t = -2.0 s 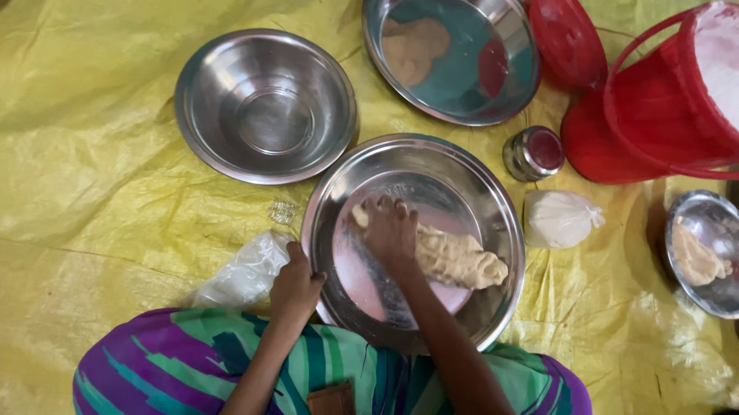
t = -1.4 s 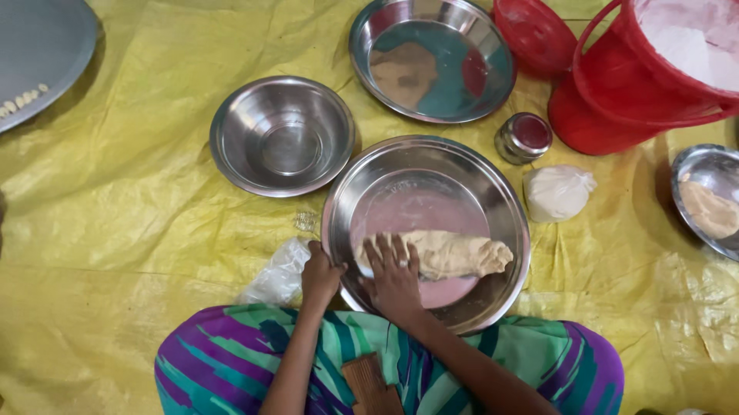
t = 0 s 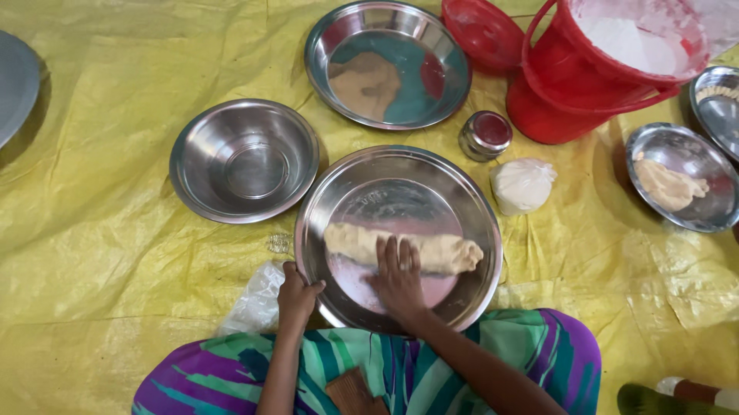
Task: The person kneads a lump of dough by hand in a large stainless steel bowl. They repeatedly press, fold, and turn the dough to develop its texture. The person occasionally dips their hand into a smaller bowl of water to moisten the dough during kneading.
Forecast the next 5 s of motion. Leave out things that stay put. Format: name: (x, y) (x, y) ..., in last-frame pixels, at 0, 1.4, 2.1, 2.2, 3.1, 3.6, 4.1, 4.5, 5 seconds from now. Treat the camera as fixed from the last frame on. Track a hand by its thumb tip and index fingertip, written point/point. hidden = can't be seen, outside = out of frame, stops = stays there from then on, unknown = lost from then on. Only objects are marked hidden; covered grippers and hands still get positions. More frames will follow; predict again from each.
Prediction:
lump of pale dough: (403, 248) (401, 262) (392, 290) (389, 288) (389, 275) (399, 267) (402, 268) (398, 270) (409, 285)
left hand: (323, 283)/(300, 269) (323, 292)/(301, 280) (323, 295)/(300, 284) (323, 295)/(300, 282) (322, 288)/(301, 276) (321, 290)/(302, 281) (327, 297)/(303, 278) (331, 306)/(309, 283) (333, 305)/(309, 292)
right hand: (361, 276)/(382, 239) (389, 266)/(409, 248) (435, 327)/(445, 260) (437, 322)/(441, 265) (444, 271)/(434, 249) (415, 293)/(416, 251) (391, 294)/(397, 249) (383, 266)/(396, 249) (362, 325)/(372, 289)

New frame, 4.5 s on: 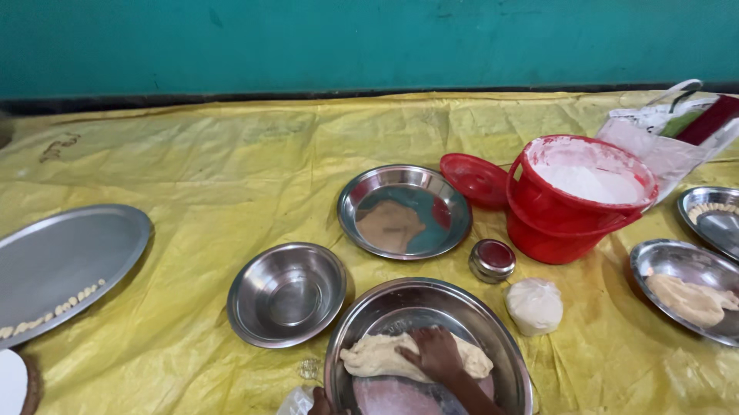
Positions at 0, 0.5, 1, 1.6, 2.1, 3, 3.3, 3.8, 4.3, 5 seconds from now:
lump of pale dough: (413, 356) (424, 370) (424, 324) (423, 351) (428, 350) (436, 357) (431, 359) (419, 316) (430, 354) (426, 324)
right hand: (398, 351)/(412, 335) (381, 414)/(389, 374) (365, 334)/(382, 304) (377, 385)/(386, 345) (355, 372)/(352, 345) (383, 405)/(373, 374) (401, 374)/(405, 342) (388, 294)/(401, 303) (411, 386)/(417, 349) (369, 324)/(379, 319)

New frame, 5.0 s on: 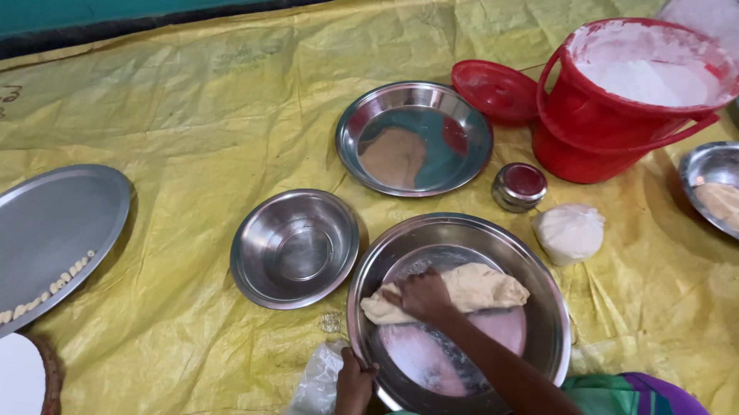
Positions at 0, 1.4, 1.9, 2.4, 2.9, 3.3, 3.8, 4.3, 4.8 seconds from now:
lump of pale dough: (447, 292) (440, 296) (445, 311) (449, 346) (434, 324) (438, 316) (435, 329) (434, 318) (439, 313)
right hand: (385, 299)/(394, 289) (427, 268)/(450, 278) (441, 294)/(449, 288) (488, 349)/(490, 324) (474, 283)/(477, 279) (463, 267)/(470, 275) (482, 345)/(486, 289) (503, 317)/(500, 274) (484, 318)/(498, 284)

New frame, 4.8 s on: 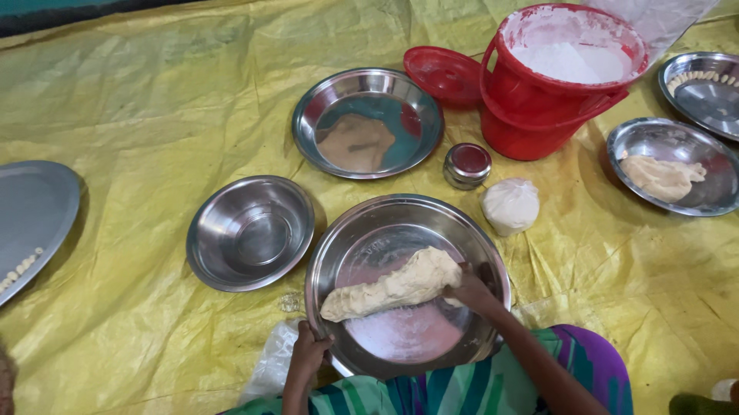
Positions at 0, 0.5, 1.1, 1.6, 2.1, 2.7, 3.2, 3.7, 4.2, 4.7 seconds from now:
lump of pale dough: (397, 287) (390, 287) (390, 284) (396, 284) (398, 280) (411, 281) (421, 282) (414, 302) (408, 273) (404, 286)
right hand: (438, 289)/(450, 258) (420, 286)/(421, 286) (376, 270)/(409, 285) (366, 292)/(374, 272) (343, 290)/(336, 277) (368, 263)/(382, 245) (475, 234)/(473, 219) (392, 355)/(368, 303) (387, 286)/(380, 255) (385, 292)/(371, 264)

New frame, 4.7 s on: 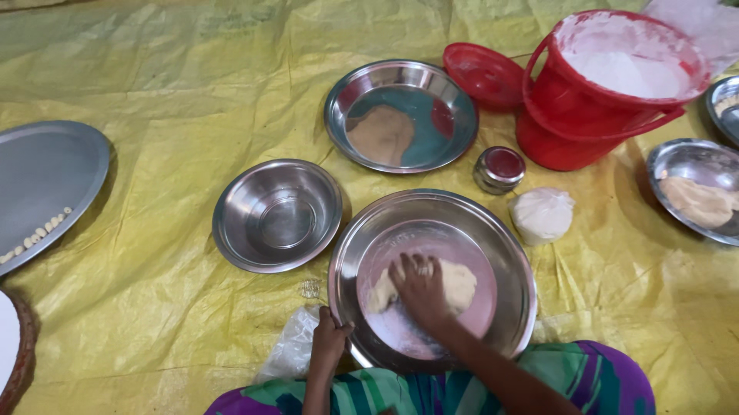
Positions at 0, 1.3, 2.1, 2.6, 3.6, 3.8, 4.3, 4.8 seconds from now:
lump of pale dough: (425, 285) (427, 262) (421, 286) (416, 249) (424, 297) (422, 296) (418, 287) (417, 286)
right hand: (405, 289)/(393, 260) (361, 257)/(377, 244) (406, 316)/(417, 275) (403, 238)/(419, 210) (448, 303)/(468, 276) (446, 274)/(462, 268) (449, 260)/(452, 268) (442, 264)/(448, 258)

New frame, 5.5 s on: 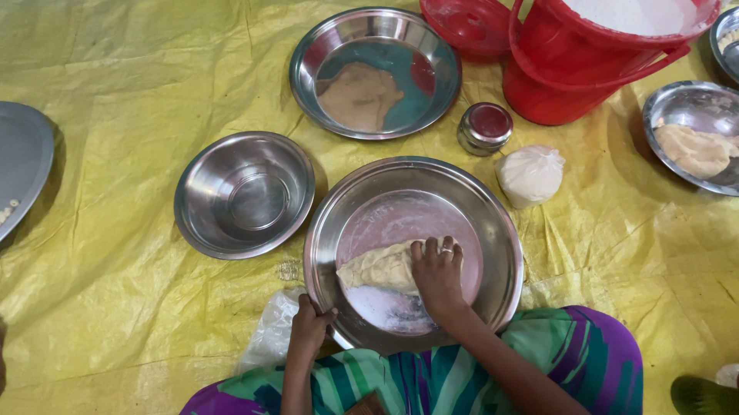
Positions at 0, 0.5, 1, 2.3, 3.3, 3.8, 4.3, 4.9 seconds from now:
lump of pale dough: (398, 266) (405, 269) (405, 269) (405, 269) (405, 269) (405, 269) (413, 256) (408, 221)
left hand: (335, 308)/(320, 303) (341, 312)/(321, 307) (346, 309)/(328, 307) (304, 286)/(331, 301) (323, 294)/(323, 298) (325, 295)/(319, 295) (332, 306)/(317, 306) (331, 306)/(319, 309)
right hand: (429, 264)/(423, 244) (446, 224)/(432, 209) (401, 193)/(390, 163) (322, 259)/(319, 249) (508, 318)/(491, 323) (414, 258)/(414, 225) (373, 280)/(369, 249) (375, 207)/(393, 192)

